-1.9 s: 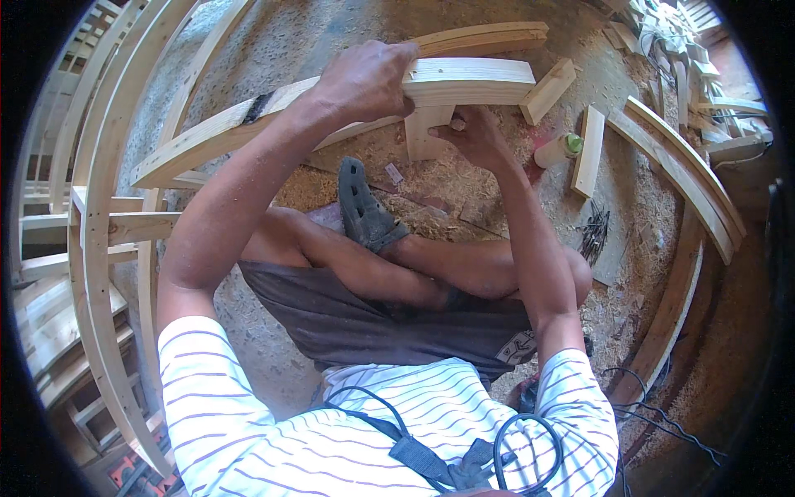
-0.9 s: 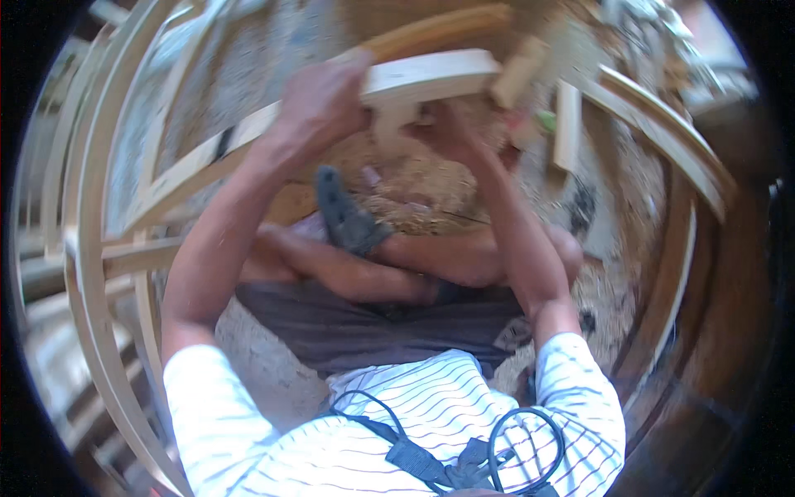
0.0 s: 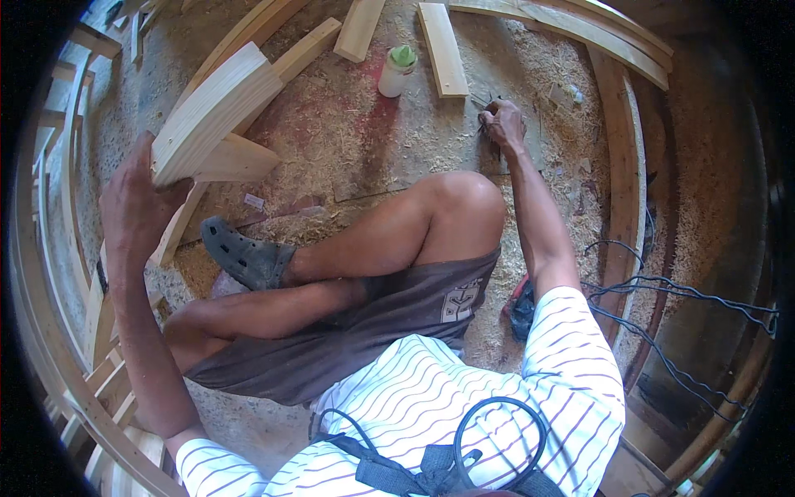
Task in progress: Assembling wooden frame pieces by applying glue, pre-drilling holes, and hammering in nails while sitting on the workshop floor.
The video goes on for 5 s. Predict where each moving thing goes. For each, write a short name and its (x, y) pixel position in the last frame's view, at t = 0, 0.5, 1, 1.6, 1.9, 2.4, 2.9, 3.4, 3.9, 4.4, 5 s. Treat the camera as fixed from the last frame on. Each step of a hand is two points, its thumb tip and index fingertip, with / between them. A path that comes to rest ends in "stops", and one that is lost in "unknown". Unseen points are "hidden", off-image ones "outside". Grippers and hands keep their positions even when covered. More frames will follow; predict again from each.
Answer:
curved wooden frame piece with two posts: (155, 186) (152, 186) (138, 230) (143, 226) (140, 225) (138, 226) (139, 227) (131, 234) (154, 159) (118, 230) (118, 235)
claw hammer with red and black handle: (514, 296) (514, 296) (514, 296) (514, 296) (514, 296) (514, 296) (514, 296) (514, 296) (514, 296) (554, 264) (392, 82)
long steel nail: (484, 112) (515, 100) (166, 144) (150, 163) (143, 171) (130, 158) stops
long steel nail: hidden hidden hidden hidden hidden (175, 119) (179, 131) (171, 126) (162, 121) (154, 116) (154, 116)
left hand: (174, 185)/(155, 143) (179, 176)/(158, 139) (201, 178)/(166, 165) (203, 175)/(182, 173) (200, 174)/(176, 160) (199, 175)/(171, 157) (201, 177)/(172, 158) (198, 170)/(169, 149) (185, 162)/(160, 137) (187, 163)/(153, 149) (193, 169)/(159, 148)
right hand: (482, 111)/(490, 107) (534, 81)/(530, 76) (179, 112)/(180, 108) (170, 136)/(167, 136) (148, 131)/(120, 134) (192, 96)/(168, 93) (177, 106)/(176, 109) (162, 120)/(132, 114) (556, 190)/(567, 186) (555, 239)/(558, 246) (358, 130)/(371, 85)

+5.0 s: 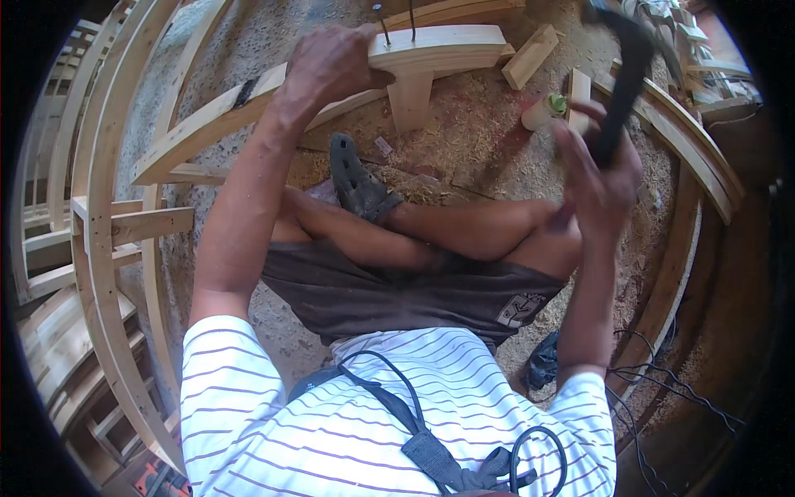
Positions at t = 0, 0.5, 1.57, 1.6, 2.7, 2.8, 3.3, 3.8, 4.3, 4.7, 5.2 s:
curved wooden frame piece with two posts: (276, 84) (337, 67) (336, 65) (336, 64) (297, 89) (297, 89) (289, 90) (279, 88) (281, 79) (277, 80) (270, 82)
claw hammer with red and black handle: (615, 112) hidden (615, 209) (618, 206) (590, 207) (590, 207) (590, 207) (590, 207) (608, 215) (612, 217) (653, 182)
left hand: (384, 82)/(363, 49) (381, 81)/(357, 55) (360, 78)/(339, 44) (360, 83)/(340, 50) (388, 84)/(371, 59) (387, 85)/(371, 60) (390, 85)/(368, 60) (384, 80)/(364, 54) (388, 76)/(371, 43) (376, 76)/(353, 42) (381, 76)/(357, 45)
right hand: (556, 127)/(566, 108) outside (594, 180)/(597, 186) (592, 181)/(596, 185) (441, 25)/(444, 14) (438, 26)/(440, 14) (432, 20)/(433, 12) (403, 16)/(406, 15) outside (594, 240)/(606, 238) (634, 205)/(640, 192)

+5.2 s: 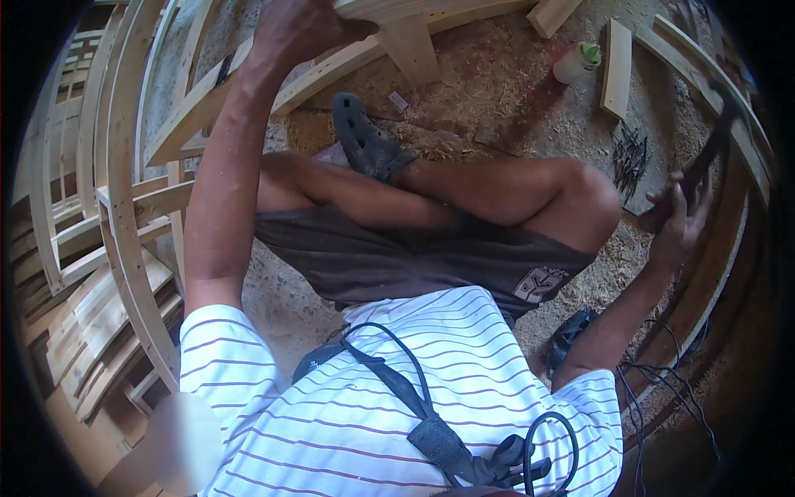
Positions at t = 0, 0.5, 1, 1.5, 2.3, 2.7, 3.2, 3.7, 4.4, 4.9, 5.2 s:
curved wooden frame piece with two posts: (248, 56) (255, 59) (266, 58) (274, 58) (272, 59) (278, 56) (281, 54) (280, 54) (284, 55) (307, 130) (290, 138)
claw hammer with red and black handle: (702, 159) (499, 104) (609, 40) hidden (511, 18) (470, 36) hidden hidden hidden (663, 273) (594, 280)
long steel nail: outside outside outside outside outside outside outside outside outside (392, 101) (369, 110)
long steel nail: hidden hidden outside outside outside outside outside outside outside (386, 103) (336, 115)
left hand: (368, 29)/(340, 1) (371, 31)/(342, 4) (382, 32)/(354, 1) (381, 38)/(356, 8) (377, 38)/(354, 11) (385, 33)/(359, 7) (380, 36)/(352, 15) (381, 37)/(352, 18) (388, 40)/(357, 17) (369, 106)/(362, 79) (289, 112)/(292, 83)
right hand: (679, 183)/(686, 169) (502, 122)/(498, 95) (619, 162)/(632, 102) (654, 79)/outside (606, 103)/(599, 75) (550, 102)/(528, 21) unknown

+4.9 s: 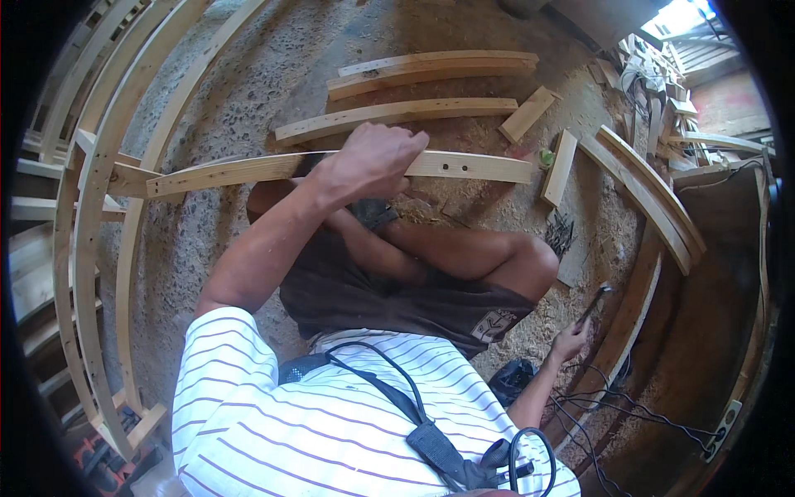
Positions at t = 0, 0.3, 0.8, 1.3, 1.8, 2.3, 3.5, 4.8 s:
curved wooden frame piece with two posts: (342, 165) (333, 166) (335, 186) (358, 115) (379, 120) (402, 125) (334, 144) (354, 132)
claw hammer with red and black handle: (586, 317) (525, 329) stops
white glue bottle with green cap: (540, 162) (540, 162) (540, 162) (540, 162) (540, 162) (536, 161) (284, 7) (339, 4)
long steel nail: (445, 166) (440, 164) (448, 199) hidden hidden hidden hidden hidden
long steel nail: (465, 168) (459, 165) (463, 202) hidden hidden hidden hidden hidden
left hand: (400, 164)/(402, 142) (347, 145)/(347, 122) (206, 168)/(190, 167) (232, 107)/(186, 97) (272, 108)/(238, 106) (265, 85)/(225, 75) (286, 91)/(244, 81) (281, 89)/(247, 78)
right hand: (576, 319)/(589, 315) (587, 268)/(598, 265) (425, 174)/(444, 150) (505, 111)/(545, 102) (476, 123)/(509, 116) (507, 165)/(520, 141) outside outside

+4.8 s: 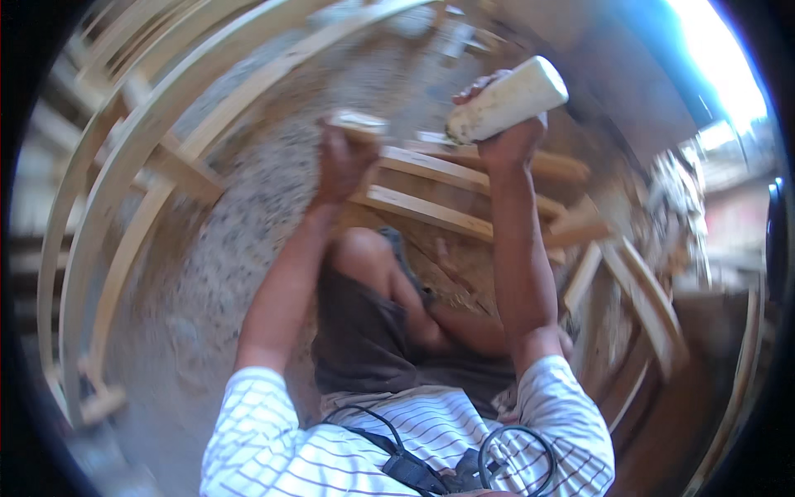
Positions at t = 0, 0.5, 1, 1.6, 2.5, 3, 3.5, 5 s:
curved wooden frame piece with two posts: (447, 220) (480, 228) (479, 227) (485, 231) (478, 224) (491, 221) (465, 229) (461, 225)
white glue bottle with green cap: (507, 103) (656, 231) (657, 235) (591, 328) (604, 340) stops
long curved wooden plank: (460, 178) (460, 178) (460, 178) (460, 178) (460, 178) (527, 158) (658, 239) (524, 150)
left hand: (385, 144)/(354, 116) (360, 139)/(329, 113) (356, 137)/(327, 114) (366, 128)/(341, 105) (353, 152)/(350, 131) (381, 160)/(371, 136) (383, 131)/(378, 110) (380, 128)/(379, 117)
right hand: (532, 88)/(502, 76) (669, 228)/(660, 214) (668, 230)/(660, 220) (583, 329)/(592, 328) (504, 190)/(504, 197) (567, 159)/(576, 161) (717, 190)/(733, 175) (517, 176)/(513, 124)

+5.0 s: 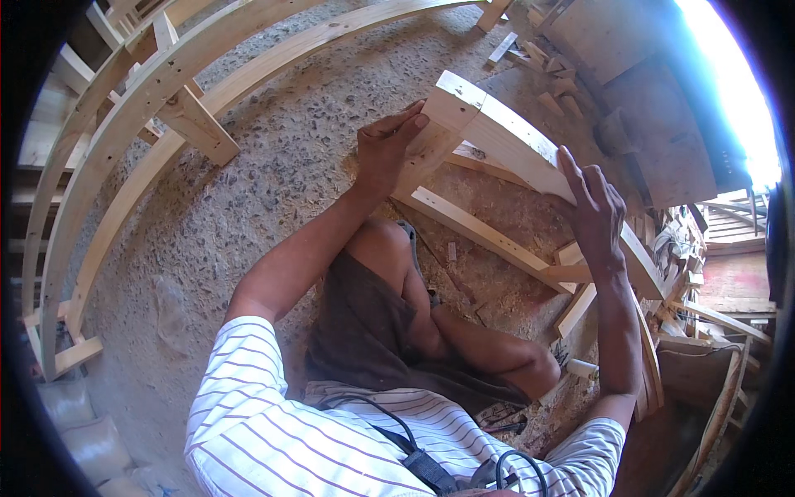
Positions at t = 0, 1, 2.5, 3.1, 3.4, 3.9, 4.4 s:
small bunch of steel nails: hidden (571, 351) (575, 356) (553, 348) (566, 346) (565, 302) (522, 122)
left hand: (422, 120)/(422, 109) (366, 78)/(369, 61) (381, 88)/(381, 73) (361, 70)/(367, 56) (361, 73)/(368, 58) (358, 94)/(359, 82) (433, 135)/(438, 108)
right hand: (550, 199)/(560, 149) (577, 346)/(577, 344) (577, 352)/(577, 354) (555, 348)/(557, 346) (571, 341)/(572, 339) (587, 348)/(589, 346) (549, 130)/(555, 122)

